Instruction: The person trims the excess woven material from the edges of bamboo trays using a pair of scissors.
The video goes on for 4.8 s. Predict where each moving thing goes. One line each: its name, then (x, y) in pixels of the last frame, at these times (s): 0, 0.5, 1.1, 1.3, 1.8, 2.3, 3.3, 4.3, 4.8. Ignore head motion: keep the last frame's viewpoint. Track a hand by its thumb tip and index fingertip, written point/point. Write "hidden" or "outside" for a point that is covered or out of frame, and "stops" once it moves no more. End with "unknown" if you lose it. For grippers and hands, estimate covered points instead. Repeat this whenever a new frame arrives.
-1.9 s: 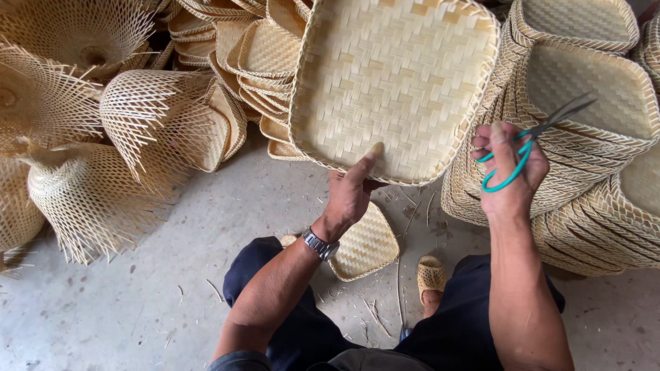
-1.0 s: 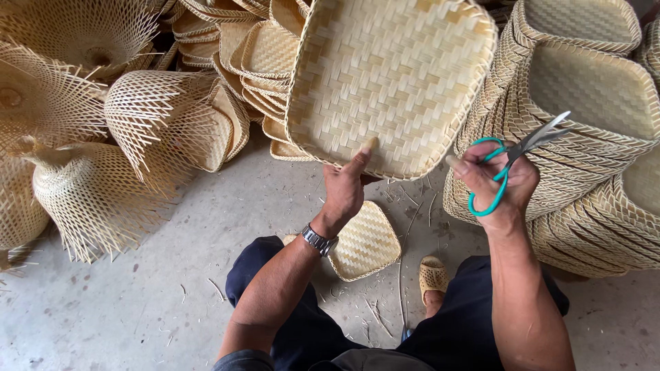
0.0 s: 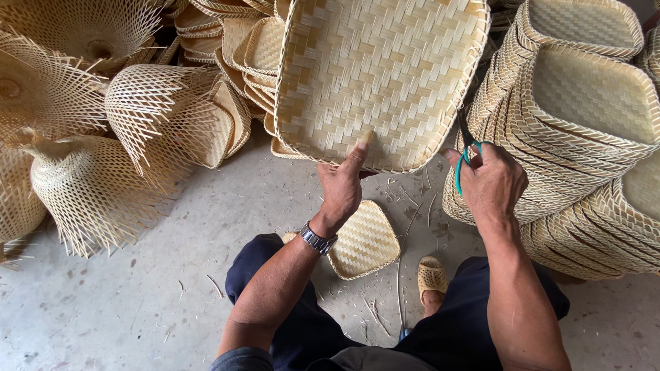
scissors with teal handles: (467, 140) (466, 140) (471, 135) (462, 136) (459, 177) (572, 101) (541, 134) (550, 130) (541, 131)
square woven bamboo tray: (379, 72) (378, 73) (392, 74) (403, 72) (401, 71) (432, 91) (421, 101) (445, 70) (443, 71)
left hand: (365, 146)/(369, 134) (366, 147)/(370, 135) (373, 149)/(375, 138) (378, 151)/(379, 140) (373, 147)/(375, 134) (370, 151)/(374, 134) (378, 133)/(376, 117) (345, 126)/(359, 113) (343, 125)/(355, 113)
right hand: (448, 155)/(472, 159) (451, 152)/(469, 161) (457, 152)/(492, 154) (450, 155)/(482, 159) (436, 182)/(461, 187) (549, 109)/(542, 107) (511, 124)/(509, 122) (521, 127)/(517, 133) (513, 129)/(511, 144)

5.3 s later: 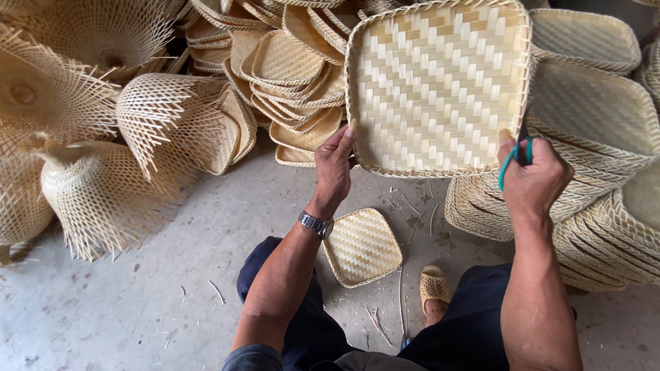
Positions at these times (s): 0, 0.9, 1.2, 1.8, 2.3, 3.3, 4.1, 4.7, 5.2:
scissors with teal handles: (521, 139) outside outside outside outside (649, 305) (391, 247) stops
square woven bamboo tray: (438, 89) outside outside outside outside outside stops
square woven bamboo tray: (362, 247) (362, 247) (362, 247) (362, 247) (362, 247) (357, 250) (372, 234) (376, 236) (375, 240)
left hand: (350, 132)/(358, 123) (357, 140)/(363, 134) (364, 144)/(370, 139) (359, 157)/(361, 155) (363, 171)/(364, 169) (347, 254)/(330, 268) (358, 248)/(353, 256) (359, 251)/(357, 261) (351, 250)/(344, 254)
right hand: (508, 141)/(515, 159) outside outside outside outside (614, 288)/(639, 307) (400, 256)/(413, 247) stops

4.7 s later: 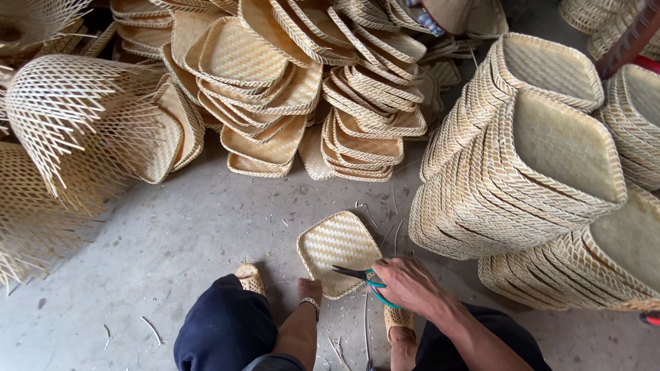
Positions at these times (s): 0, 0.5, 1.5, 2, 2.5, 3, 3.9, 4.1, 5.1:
scissors with teal handles: (364, 275) (364, 278) (400, 245) (485, 169) (480, 163) (482, 166) (493, 172) (490, 177) (468, 193)
square woven bamboo tray: (339, 254) (338, 256) (335, 197) (359, 123) (374, 121) (373, 127) (408, 148) (408, 146) (385, 222)
left hand: (322, 271)/(319, 281) (313, 268)/(305, 272) (303, 216)/(309, 215) (265, 141)/(275, 129) (263, 156)/(266, 132) (256, 152)/(266, 139) (297, 168)/(316, 168) (306, 172)/(322, 165) (317, 194)/(322, 173)
right hand: (370, 288)/(383, 276) (371, 291)/(384, 278) (389, 250)/(408, 250) (471, 168)/(456, 166) (443, 174)/(455, 186) (457, 166)/(458, 162) (464, 170)/(466, 169) (462, 172)/(464, 170) (449, 192)/(472, 183)

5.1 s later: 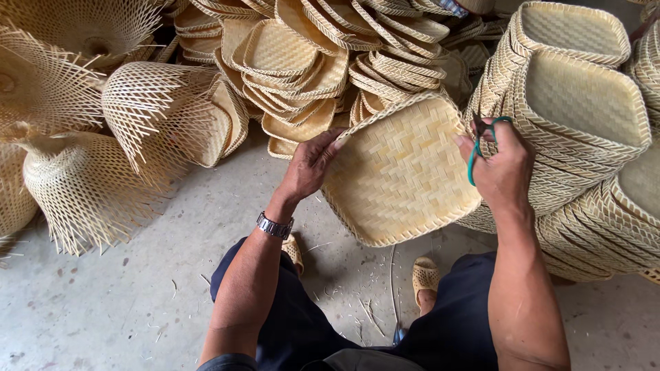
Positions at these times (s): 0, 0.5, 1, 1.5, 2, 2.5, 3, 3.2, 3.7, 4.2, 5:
scissors with teal handles: (478, 136) (476, 138) (503, 125) (519, 119) (511, 125) (536, 120) (524, 116) (519, 117) (452, 111) (475, 122) (516, 130)
square woven bamboo tray: (400, 169) (396, 177) (403, 153) (414, 133) (409, 128) (427, 110) (421, 103) (416, 100) (409, 106) (396, 104) (423, 74)
left hand: (338, 145)/(343, 129) (332, 138)/(336, 123) (314, 128)/(328, 124) (327, 133)/(340, 125) (383, 183)/(397, 161) (318, 131)/(333, 124) (320, 130)/(330, 117) (318, 130)/(327, 116) (326, 133)/(332, 118) (318, 131)/(322, 117) (378, 179)/(386, 158)
right hand: (460, 137)/(482, 126) (464, 135)/(478, 132) (481, 130)/(492, 131) (494, 123)/(500, 127) (498, 120)/(474, 109) (506, 134)/(498, 115) (493, 132)/(488, 121) (489, 121)/(492, 122) (446, 129)/(459, 136) (446, 134)/(462, 140) (496, 127)/(496, 138)

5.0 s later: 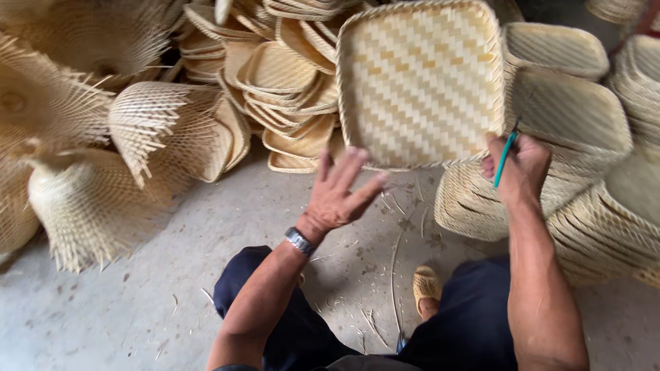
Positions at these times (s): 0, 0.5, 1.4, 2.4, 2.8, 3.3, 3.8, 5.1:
scissors with teal handles: (511, 139) outside outside outside (640, 220) (630, 216) outside (436, 238)
square woven bamboo tray: (421, 87) outside outside outside outside outside outside hidden
left hand: (379, 188)/(386, 167) (365, 183)/(374, 153) (367, 203)/(374, 182) (373, 205)/(378, 187) (374, 203)/(380, 185) (371, 203)/(378, 186) (369, 204)/(377, 186) (350, 185)/(347, 167)
right hand: (492, 136)/(493, 147) outside outside outside (634, 222)/(640, 225) (625, 225)/(638, 222) outside (440, 253)/(446, 224)

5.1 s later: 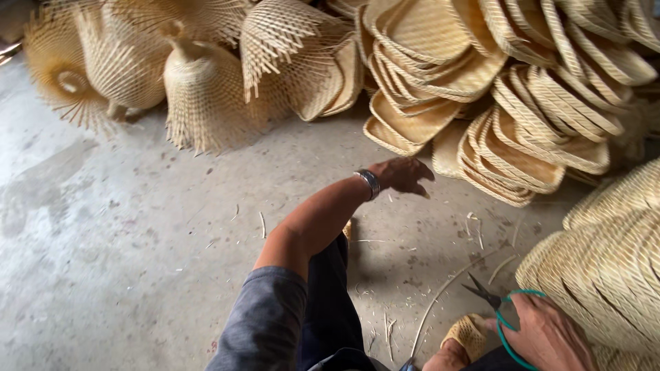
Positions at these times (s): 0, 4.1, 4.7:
square woven bamboo tray: hidden (331, 137) (341, 161)
left hand: (427, 197)/(433, 177) (339, 175)/(340, 174) (354, 200)/(357, 193)
right hand: (490, 320)/(515, 294) (497, 241)/(501, 233) (513, 237)/(517, 221)

